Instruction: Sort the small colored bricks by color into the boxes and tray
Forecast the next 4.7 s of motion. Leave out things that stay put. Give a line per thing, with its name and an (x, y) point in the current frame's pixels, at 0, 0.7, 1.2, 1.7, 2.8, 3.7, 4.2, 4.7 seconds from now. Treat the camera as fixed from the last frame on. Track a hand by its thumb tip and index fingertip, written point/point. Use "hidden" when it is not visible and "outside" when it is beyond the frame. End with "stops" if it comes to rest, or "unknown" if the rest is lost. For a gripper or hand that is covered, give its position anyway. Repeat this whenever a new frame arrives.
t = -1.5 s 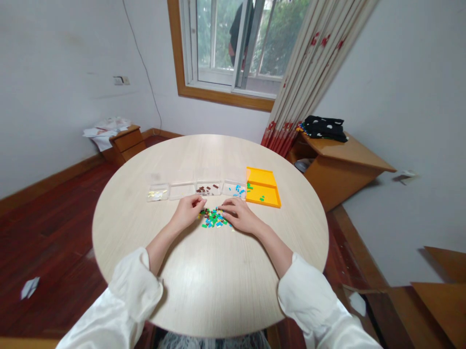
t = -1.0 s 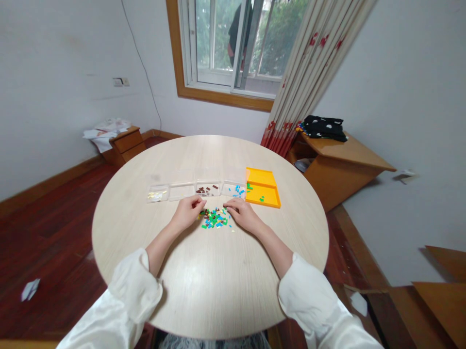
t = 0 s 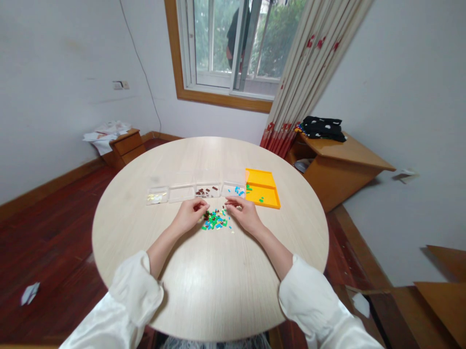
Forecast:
small brown brick: (226, 204) (217, 209) (216, 212) (212, 205) hidden hidden hidden hidden
left hand: (210, 206)/(208, 211) (219, 209)/(216, 219) (218, 209)/(216, 220) (213, 206)/(212, 207) (197, 189)/(192, 200) (221, 208)/(224, 206) stops
right hand: (227, 206)/(223, 199) (217, 213)/(212, 207) (218, 212)/(215, 214) (220, 210)/(217, 211) (228, 208)/(222, 207) (222, 205)/(225, 204) stops

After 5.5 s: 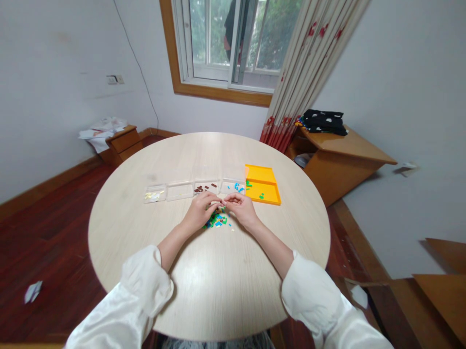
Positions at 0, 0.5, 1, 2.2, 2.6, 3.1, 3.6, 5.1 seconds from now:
left hand: (219, 203)/(223, 203) (220, 203)/(223, 203) (219, 203)/(222, 203) (220, 203)/(222, 204) (220, 203)/(222, 205) (218, 201)/(221, 203) (197, 188)/(199, 189) (210, 202)/(209, 207)
right hand: (221, 202)/(225, 201) (221, 203)/(225, 201) (221, 204)/(225, 202) (221, 204)/(226, 203) (221, 203)/(227, 203) (220, 202)/(224, 201) (227, 206)/(222, 205) (235, 193)/(232, 192)

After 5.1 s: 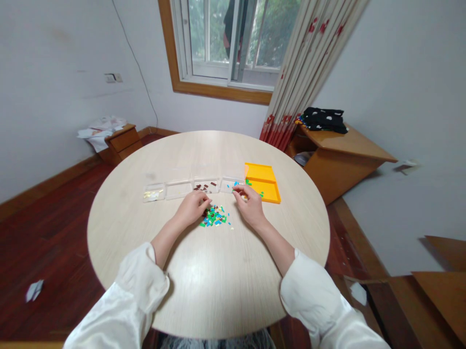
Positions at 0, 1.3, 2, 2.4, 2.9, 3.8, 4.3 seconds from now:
left hand: (210, 200)/(209, 206) (202, 208)/(208, 211) (200, 211)/(207, 213) (197, 210)/(205, 212) (201, 209)/(204, 213) (207, 194)/(205, 191) (215, 204)/(216, 196)
right hand: (235, 192)/(232, 191) (262, 181)/(260, 175) (260, 182)/(257, 175) (259, 182)/(256, 176) (257, 182)/(254, 177) (243, 188)/(238, 185) (214, 206)/(209, 202)

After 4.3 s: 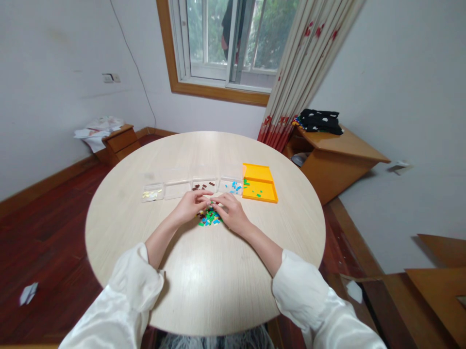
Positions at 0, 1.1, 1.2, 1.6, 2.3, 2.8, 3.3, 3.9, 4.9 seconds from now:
small green brick: (212, 204) (249, 184) (254, 182) hidden hidden hidden hidden hidden hidden
left hand: (214, 203)/(214, 196) (195, 197)/(191, 203) (194, 201)/(193, 204) (196, 210)/(195, 211) (193, 208)/(196, 209) (196, 211)/(198, 211) (197, 211)/(199, 213) (196, 212)/(198, 216) (206, 200)/(205, 198)
right hand: (213, 205)/(207, 202) (248, 182)/(248, 189) (254, 181)/(253, 186) (258, 183)/(257, 177) (251, 185)/(248, 180) (248, 186)/(246, 181) (247, 187)/(245, 182) (246, 187)/(243, 182) (222, 202)/(217, 200)

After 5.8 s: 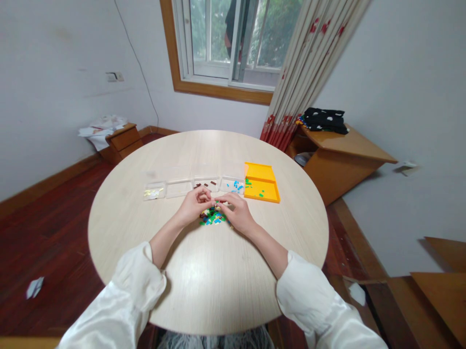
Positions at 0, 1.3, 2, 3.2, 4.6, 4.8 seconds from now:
left hand: (219, 204)/(209, 199) (206, 190)/(199, 194) (204, 192)/(202, 200) (205, 197)/(208, 197) (203, 189)/(201, 192) (203, 189)/(201, 193)
right hand: (217, 204)/(212, 201) (269, 178)/(264, 173) (268, 178)/(263, 173) (234, 193)/(228, 192) stops

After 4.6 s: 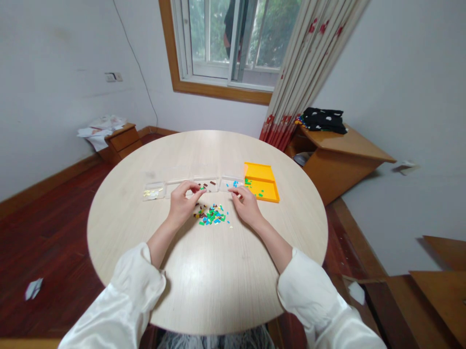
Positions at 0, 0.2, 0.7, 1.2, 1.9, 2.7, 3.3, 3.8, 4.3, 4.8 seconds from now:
left hand: (203, 189)/(200, 192) (203, 189)/(201, 192) (203, 189)/(201, 192) (201, 188)/(203, 188) (200, 187)/(203, 188) (193, 184)/(194, 198) (203, 189)/(201, 193) (203, 190)/(200, 194) (200, 187)/(204, 187) (203, 190)/(196, 196)

